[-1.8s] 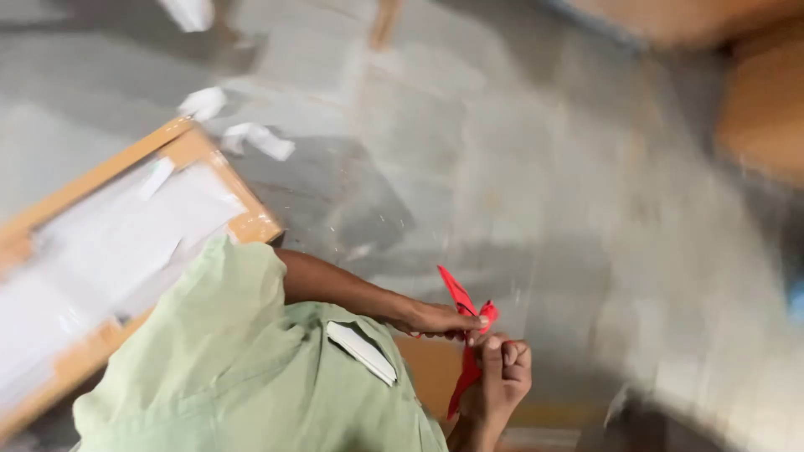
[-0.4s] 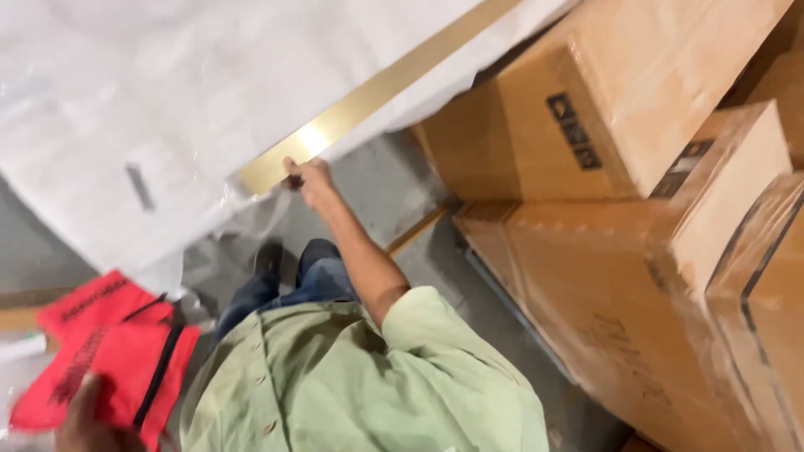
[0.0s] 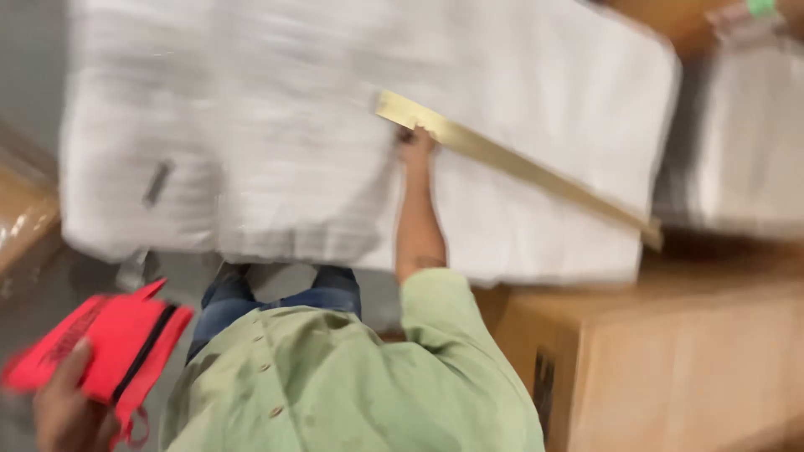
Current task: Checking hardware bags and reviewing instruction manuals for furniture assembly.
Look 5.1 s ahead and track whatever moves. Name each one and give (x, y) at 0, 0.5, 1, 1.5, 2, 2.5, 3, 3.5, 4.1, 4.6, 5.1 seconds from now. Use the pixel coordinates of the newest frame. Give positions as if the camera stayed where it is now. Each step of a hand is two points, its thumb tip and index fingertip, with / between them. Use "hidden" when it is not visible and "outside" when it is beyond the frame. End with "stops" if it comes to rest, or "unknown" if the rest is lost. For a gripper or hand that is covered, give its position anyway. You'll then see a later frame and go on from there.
red hardware pouch: (100, 345) (190, 414) outside outside outside outside outside outside outside outside (183, 400)
red hardware pouch: (144, 293) (106, 438) outside outside outside outside outside outside outside outside (83, 443)
long gold metal strip: (518, 166) (518, 176) (518, 189) (518, 205) stops
left hand: (85, 341)/(101, 328) (134, 422)/(152, 400) outside outside outside outside outside outside outside outside (178, 431)/(175, 436)
right hand: (419, 119)/(421, 119) (212, 401)/(189, 369) (182, 440)/outside outside outside outside outside outside outside outside (240, 376)/(227, 370)

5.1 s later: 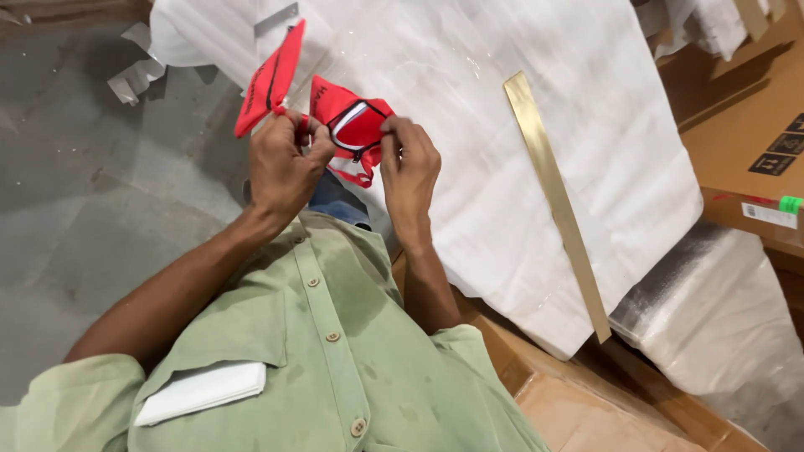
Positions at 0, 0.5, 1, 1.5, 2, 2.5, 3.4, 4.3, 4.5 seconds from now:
red hardware pouch: (345, 116) (383, 131) (405, 141) (396, 152) (390, 164) (376, 179) (398, 172) (393, 203) (386, 206)
red hardware pouch: (270, 79) (363, 83) (353, 92) (370, 137) (399, 141) (403, 151) (377, 128) (387, 144) (369, 140)
white assembly instruction sheet: (350, 116) (386, 135) (418, 139) (413, 157) (409, 172) (394, 185) hidden (407, 204) (398, 202)
left hand: (326, 132)/(315, 135) (367, 140)/(359, 141) (397, 152)/(380, 150) (385, 165)/(374, 164) (398, 163)/(382, 163) (392, 172)/(381, 175) (397, 170)/(388, 168) (393, 176)/(391, 171) (388, 181)/(395, 171)
right hand: (389, 135)/(386, 123) (388, 152)/(391, 148) (411, 149)/(415, 154) (390, 176)/(398, 171) (397, 189)/(403, 181) (413, 178)/(422, 173) (411, 163)/(421, 147) (413, 210)/(424, 189) (405, 200)/(417, 177)

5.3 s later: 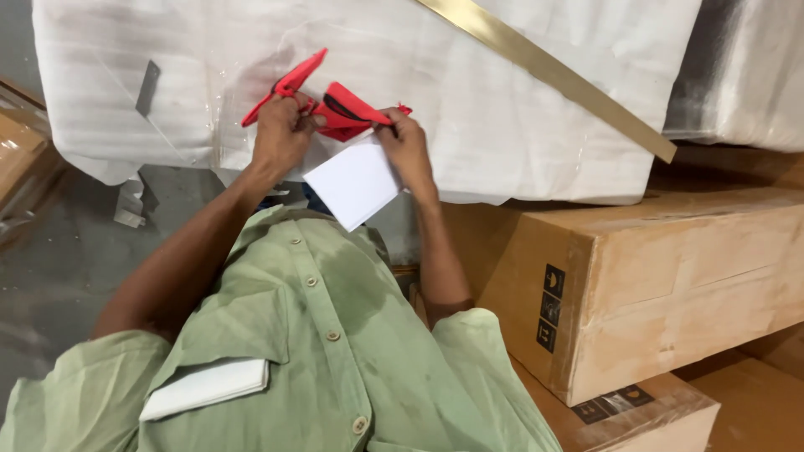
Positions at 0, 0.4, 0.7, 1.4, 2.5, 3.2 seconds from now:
red hardware pouch: (349, 113) (441, 136) stops
red hardware pouch: (286, 84) (225, 60) (229, 63) (387, 69) (336, 90) (336, 90)
small grey blade: (147, 88) (147, 88) (147, 88) (147, 88) (147, 88) (133, 105)
white assembly instruction sheet: (354, 182) (489, 147) (444, 149) (423, 161) (113, 175) (38, 290)
left hand: (317, 120)/(313, 112) (282, 113)/(279, 108) (277, 104)/(275, 107) (382, 128)/(370, 135) (114, 203)/(132, 191) (53, 318)/(72, 314)
right hand: (380, 129)/(377, 112) (475, 156)/(473, 153) (479, 160)/(493, 163) (455, 178)/(465, 179) (220, 158)/(210, 138) (196, 109)/(184, 103)

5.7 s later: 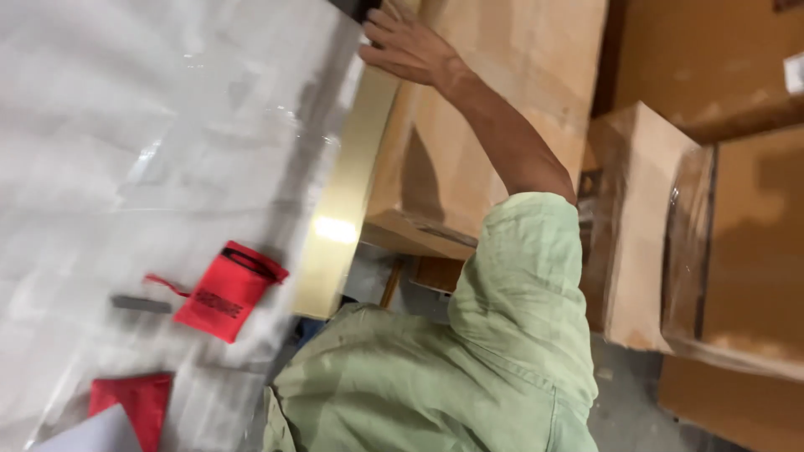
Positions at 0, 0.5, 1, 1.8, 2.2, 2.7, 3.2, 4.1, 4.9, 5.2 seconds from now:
long gold metal strip: (353, 163) (418, 150) (384, 111) hidden hidden hidden hidden hidden hidden hidden
white assembly instruction sheet: hidden hidden (35, 435) outside outside outside outside outside outside outside
right hand: (374, 62)/(371, 53) (427, 90)/(409, 88) (408, 9)/outside outside outside outside outside outside outside outside

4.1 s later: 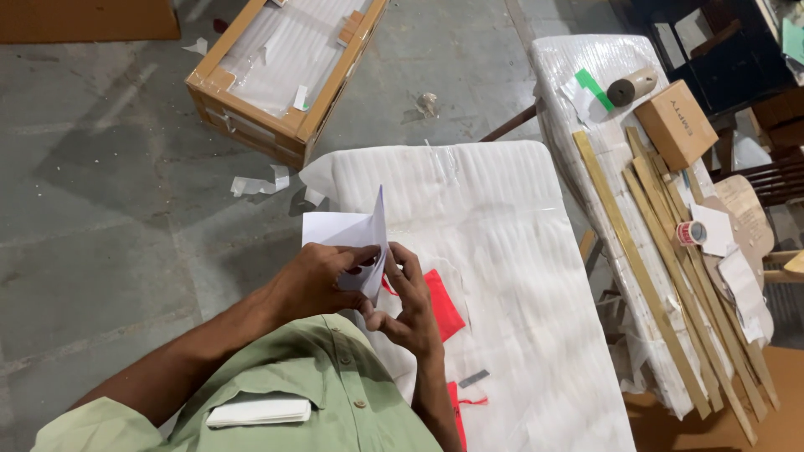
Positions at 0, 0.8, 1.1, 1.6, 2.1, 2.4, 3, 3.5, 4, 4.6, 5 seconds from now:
white assembly instruction sheet: (354, 245) (384, 228) (388, 205) (387, 232) (397, 230) (374, 200) (365, 205) (366, 202) (359, 200) (335, 199) (333, 262)
left hand: (364, 303)/(381, 249) (370, 251)/(364, 251) (312, 177)/(325, 176) (326, 174)/(332, 169) (378, 257)/(384, 232) (371, 243)/(373, 216) (375, 255)/(365, 207) (373, 261)/(363, 213) (370, 265)/(359, 210) (278, 191)/(293, 180) (277, 254)/(322, 230)
right hand: (362, 325)/(382, 246) (404, 260)/(404, 253) (479, 242)/(473, 236) (476, 259)/(495, 245) (372, 276)/(390, 240) (374, 262)/(378, 228) (382, 262)/(382, 235) (380, 257)/(381, 232) (384, 248)/(384, 229) (444, 224)/(445, 234) (373, 247)/(396, 195)

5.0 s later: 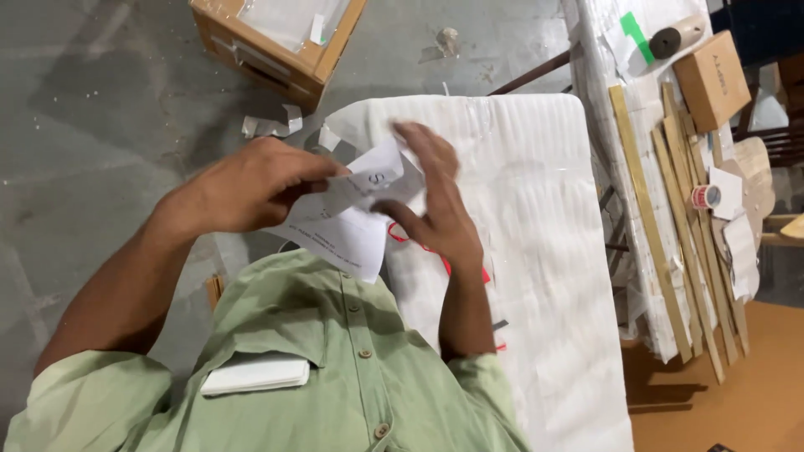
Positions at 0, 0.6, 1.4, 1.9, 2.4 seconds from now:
white assembly instruction sheet: (352, 207) (334, 274) (383, 168) (381, 173) (378, 179)
left hand: (290, 195)/(340, 171) (277, 281)/(283, 267) (306, 188)/(307, 185) (312, 177)/(316, 172) (310, 173)/(313, 170)
right hand: (394, 192)/(425, 137) (397, 278)/(399, 274) (431, 216)/(488, 192) (428, 198)/(493, 172) (446, 193)/(462, 179)

